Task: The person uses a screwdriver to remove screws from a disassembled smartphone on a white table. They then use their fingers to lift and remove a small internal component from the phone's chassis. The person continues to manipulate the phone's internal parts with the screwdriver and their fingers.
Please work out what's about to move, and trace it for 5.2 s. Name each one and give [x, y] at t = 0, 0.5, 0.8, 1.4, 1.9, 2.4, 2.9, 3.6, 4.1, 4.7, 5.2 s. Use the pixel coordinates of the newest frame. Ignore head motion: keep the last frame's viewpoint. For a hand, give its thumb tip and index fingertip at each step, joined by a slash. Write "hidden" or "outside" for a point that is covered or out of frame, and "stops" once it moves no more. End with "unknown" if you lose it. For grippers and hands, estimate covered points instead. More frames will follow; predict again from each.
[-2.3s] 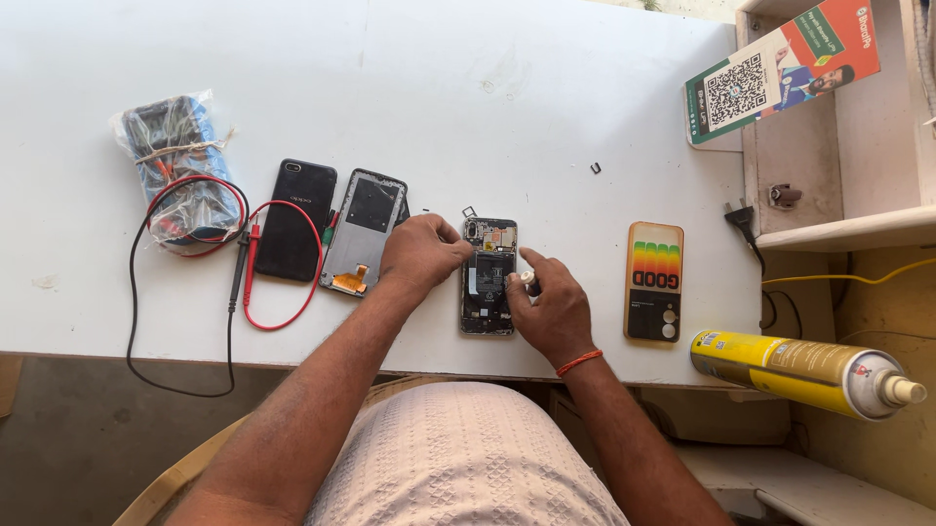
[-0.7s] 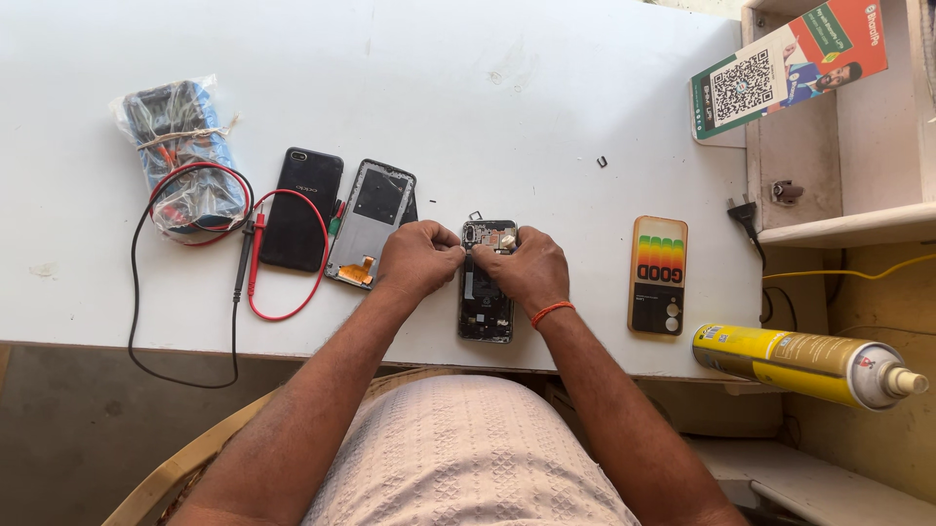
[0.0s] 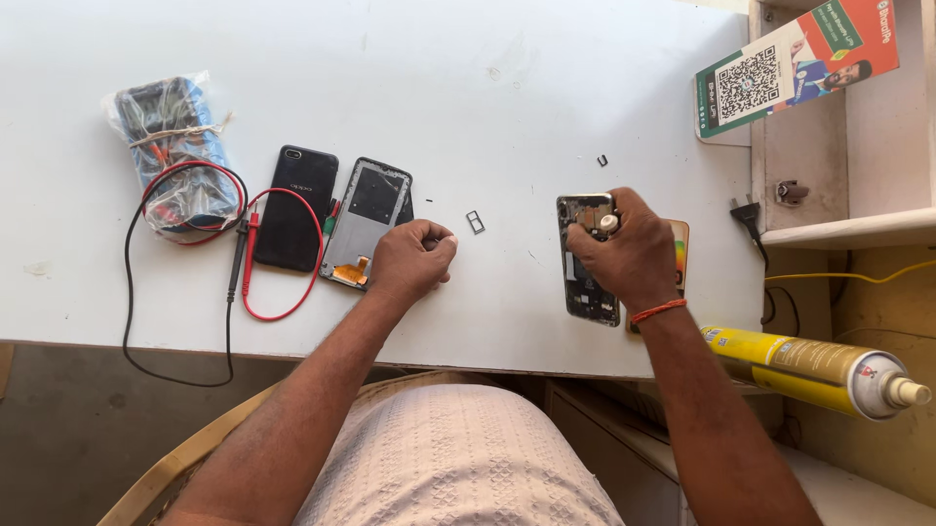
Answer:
opened smartphone chassis: [589, 259] [556, 231] [555, 227] [564, 285] [519, 271] [504, 270] stops
small precision screwdriver: [607, 225] [555, 250] [554, 244] [609, 247] [548, 230] [574, 237] [594, 265] [563, 274] [535, 301] [573, 259] [579, 240]
SIM card tray: [475, 222] [475, 222] [476, 226] [456, 208] [464, 214] stops
left hand: [451, 240]/[447, 243] [459, 248]/[443, 247] [476, 238]/[459, 217] [445, 202]/[442, 199] [479, 280]/[472, 246] [474, 278]/[472, 244] [472, 268]/[482, 235] stops
right hand: [578, 225]/[601, 217] [559, 246]/[571, 237] [558, 240]/[572, 237] [561, 246]/[581, 244] [518, 233]/[539, 223] [560, 230]/[562, 226] [615, 247]/[611, 239] [572, 264]/[582, 244] [527, 301]/[537, 278] [577, 264]/[590, 254] [579, 235]/[590, 227]

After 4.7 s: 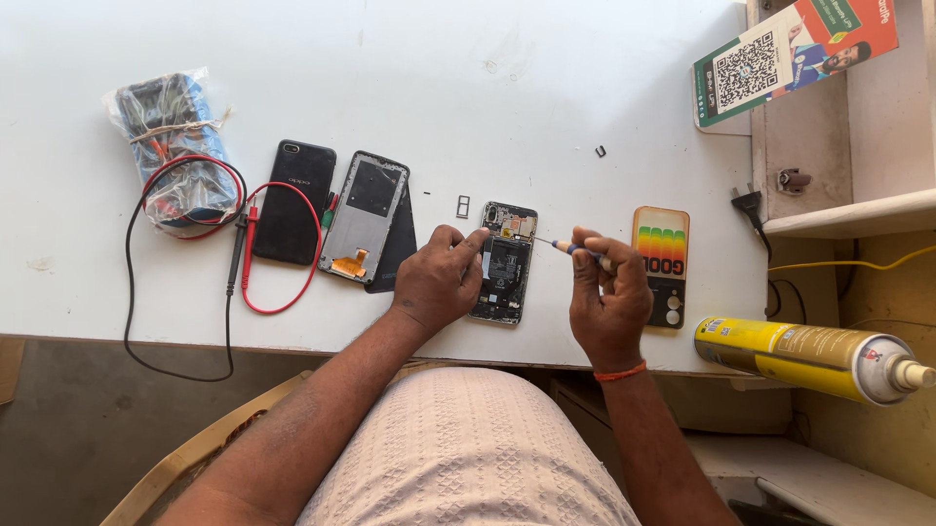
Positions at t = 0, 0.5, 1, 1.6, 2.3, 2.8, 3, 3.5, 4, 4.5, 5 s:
small precision screwdriver: [572, 250] [578, 231] [575, 241] [574, 241] [562, 234] [567, 218] [567, 214] [565, 248] [518, 301] [526, 303] [540, 303]
right hand: [576, 255]/[589, 245] [578, 226]/[589, 218] [582, 237]/[596, 227] [581, 236]/[593, 226] [566, 230]/[579, 222] [569, 213]/[582, 205] [570, 209]/[582, 203] [569, 237]/[585, 220] [502, 309]/[516, 285] [507, 307]/[520, 283] [523, 305]/[539, 282]

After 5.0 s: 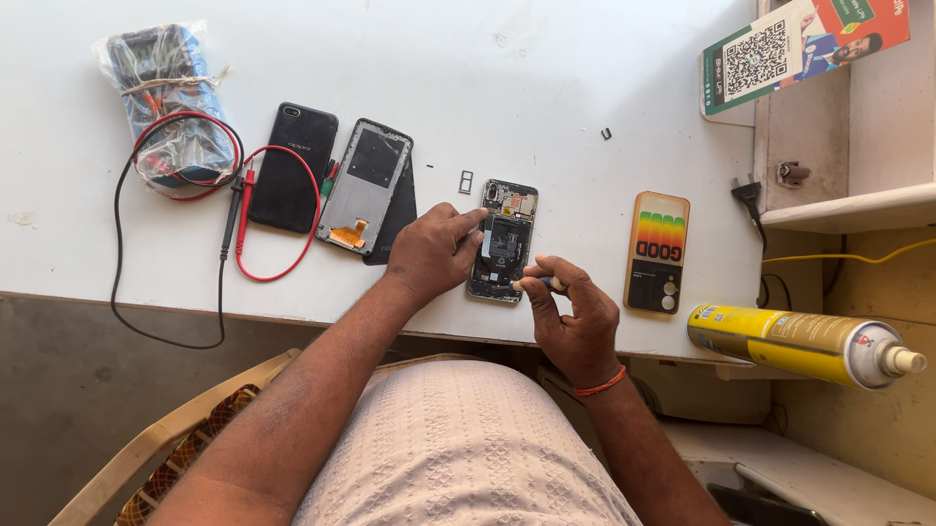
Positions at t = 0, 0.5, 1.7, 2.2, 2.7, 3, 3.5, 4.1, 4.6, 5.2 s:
small precision screwdriver: [538, 283] [522, 279] [543, 275] [536, 279] [535, 288] [538, 291] [512, 301] [519, 295] [523, 293] [524, 289]
right hand: [522, 284]/[538, 262] [502, 284]/[513, 259] [525, 276]/[532, 246] [515, 289]/[530, 248] [508, 297]/[532, 254] [510, 296]/[542, 263] [495, 310]/[501, 279] [506, 304]/[508, 255] [517, 302]/[517, 263] [517, 301]/[519, 264]

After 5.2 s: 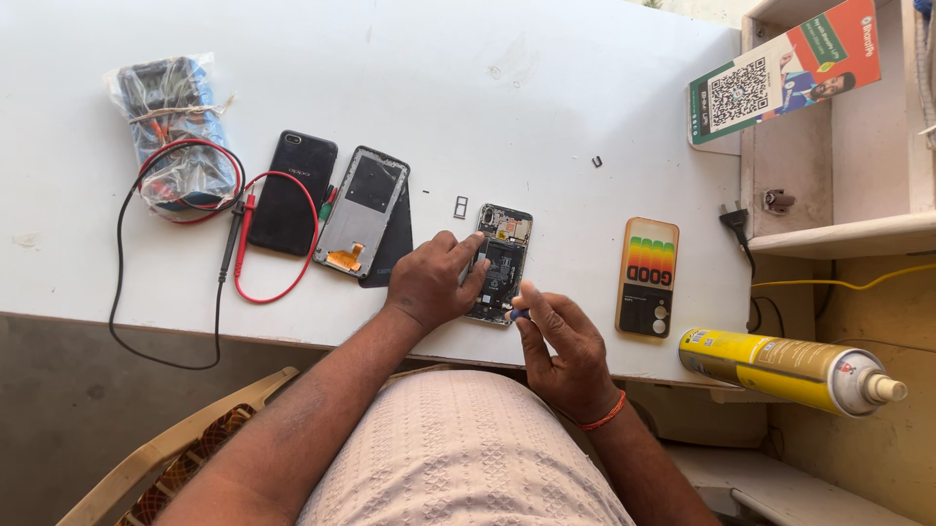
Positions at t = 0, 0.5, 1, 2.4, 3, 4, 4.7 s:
small precision screwdriver: [518, 311] [512, 317] [507, 319] [492, 320] [485, 312] [512, 316] [518, 325]
right hand: [510, 324]/[513, 287] [501, 337]/[503, 297] [500, 332]/[500, 298] [475, 334]/[472, 301] [488, 320]/[482, 288] [506, 330]/[516, 286] [510, 337]/[516, 300]

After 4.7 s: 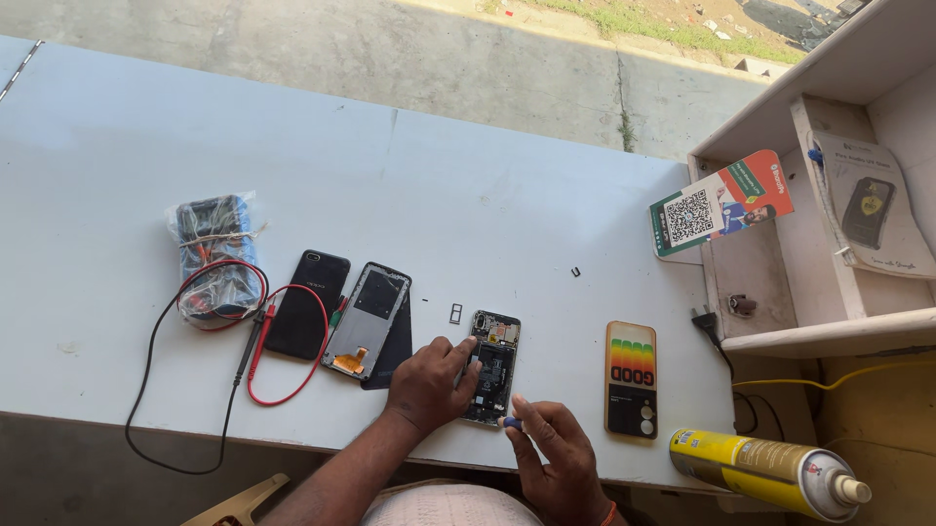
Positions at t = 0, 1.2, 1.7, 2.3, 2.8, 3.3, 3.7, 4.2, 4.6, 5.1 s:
opened smartphone chassis: [488, 370] [486, 368] [485, 368] [486, 366] [486, 367] [488, 365] [484, 362] [485, 359] [485, 347] [490, 271]
small precision screwdriver: [512, 424] [499, 423] [498, 422] [512, 417] [521, 418] [572, 382] [524, 366] [534, 376] [543, 389] [542, 391]
left hand: [473, 364]/[470, 339] [472, 364]/[467, 340] [470, 363]/[465, 340] [472, 362]/[466, 340] [472, 361]/[466, 339] [472, 360]/[465, 338] [470, 342]/[458, 329] [478, 329]/[456, 335] [482, 316]/[468, 323] [483, 280]/[472, 274]
right hand: [505, 437]/[509, 398] [492, 441]/[495, 402] [490, 438]/[490, 399] [509, 427]/[511, 392] [511, 431]/[517, 391] [564, 383]/[558, 358] [504, 364]/[513, 355] [504, 361]/[508, 354] [521, 356]/[514, 349] [519, 358]/[512, 351]

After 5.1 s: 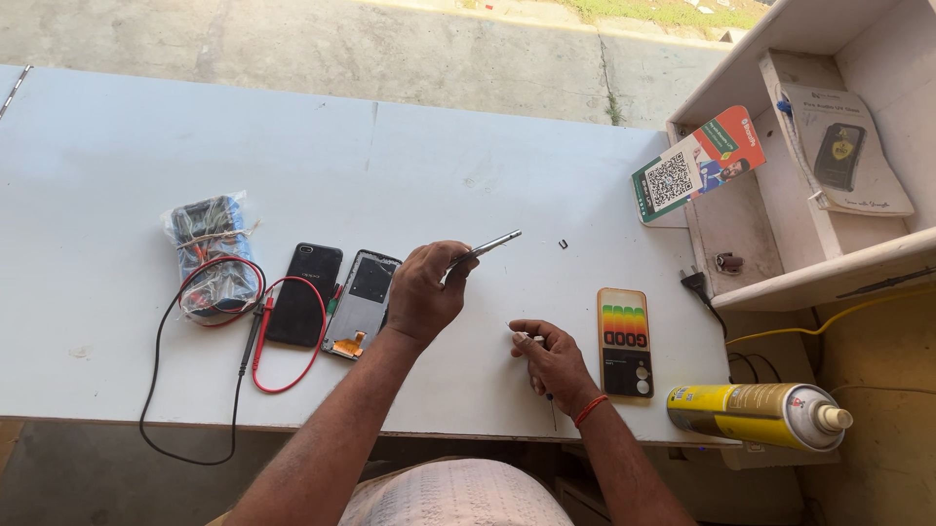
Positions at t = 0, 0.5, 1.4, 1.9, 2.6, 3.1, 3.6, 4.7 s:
opened smartphone chassis: [480, 250] [470, 260] [436, 279] [469, 369] [485, 374] [487, 362] stops
small precision screwdriver: [543, 365] [543, 368] [544, 367] hidden hidden hidden [525, 273] hidden
left hand: [474, 259]/[462, 254] [464, 277]/[463, 273] [407, 268]/[403, 278] [450, 344]/[443, 357] [472, 356]/[459, 352] [473, 351]/[460, 333] [472, 356]/[463, 328] [464, 330]/[459, 336]
right hand: [517, 335]/[511, 329] [515, 336]/[509, 332] [519, 330]/[513, 331] [469, 267]/[473, 266] [459, 256]/[465, 260] [463, 257]/[467, 255] [458, 256]/[464, 259] [483, 325]/[488, 322]

